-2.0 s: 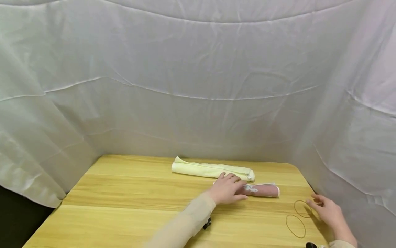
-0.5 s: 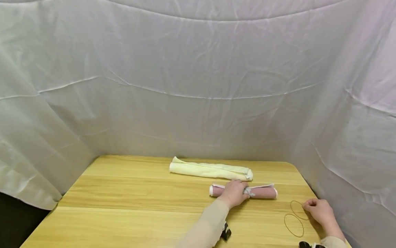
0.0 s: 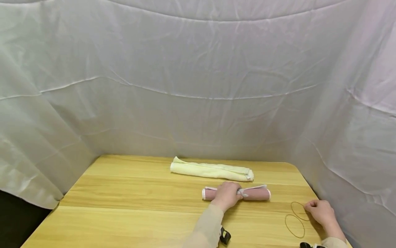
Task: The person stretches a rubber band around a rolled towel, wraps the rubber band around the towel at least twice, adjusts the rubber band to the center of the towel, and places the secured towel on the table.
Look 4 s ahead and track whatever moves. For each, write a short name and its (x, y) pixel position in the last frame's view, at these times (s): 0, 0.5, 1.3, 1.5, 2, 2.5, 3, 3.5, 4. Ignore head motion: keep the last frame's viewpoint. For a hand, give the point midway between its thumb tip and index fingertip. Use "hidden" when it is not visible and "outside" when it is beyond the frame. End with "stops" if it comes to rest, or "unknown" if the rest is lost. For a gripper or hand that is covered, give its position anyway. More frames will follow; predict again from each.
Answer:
rolled pink towel: (237, 194) (230, 192) (228, 183) (228, 183) (229, 183) (231, 185) (235, 187) (237, 189) (238, 188)
thin brown rubber band: (301, 211) (299, 209) (297, 190) (282, 187) (284, 184) (282, 181) (275, 179) (269, 180) (262, 184)
left hand: (244, 194) (237, 190) (235, 182) (234, 182) (234, 182) (236, 184) (240, 186) stops
right hand: (307, 207) (305, 200) (294, 183) (291, 179) (287, 176) (283, 178) (273, 175) (264, 179) (261, 182)

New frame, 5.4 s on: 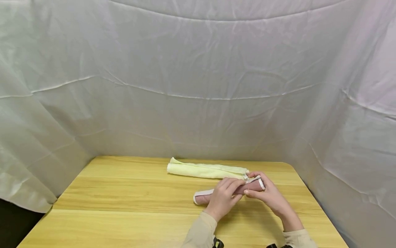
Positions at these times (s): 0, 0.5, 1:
rolled pink towel: (230, 191) (226, 192) (220, 190)
left hand: (246, 187) (246, 187) (237, 181)

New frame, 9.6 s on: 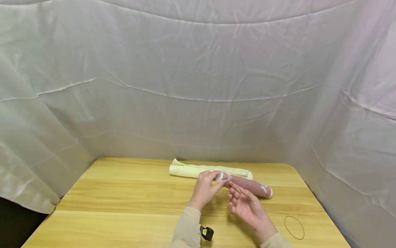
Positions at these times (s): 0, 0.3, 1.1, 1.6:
rolled pink towel: (245, 184) (248, 187) (252, 192) (254, 194)
thin brown rubber band: (230, 181) (234, 183) (240, 187) (245, 190)
left hand: (226, 177) (227, 178) (231, 185) (236, 191)
right hand: (236, 186) (237, 189) (242, 188) (251, 187)

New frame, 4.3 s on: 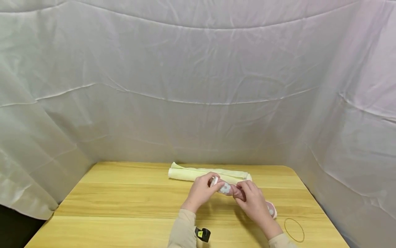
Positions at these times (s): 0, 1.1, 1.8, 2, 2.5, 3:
rolled pink towel: (244, 196) (244, 201) (244, 210) (241, 210) (237, 207) (237, 205)
thin brown rubber band: (233, 191) (232, 194) (234, 200) (234, 200) (232, 196) (230, 197)
right hand: (237, 192) (232, 190) (236, 199) (239, 201) (234, 195) (229, 198)

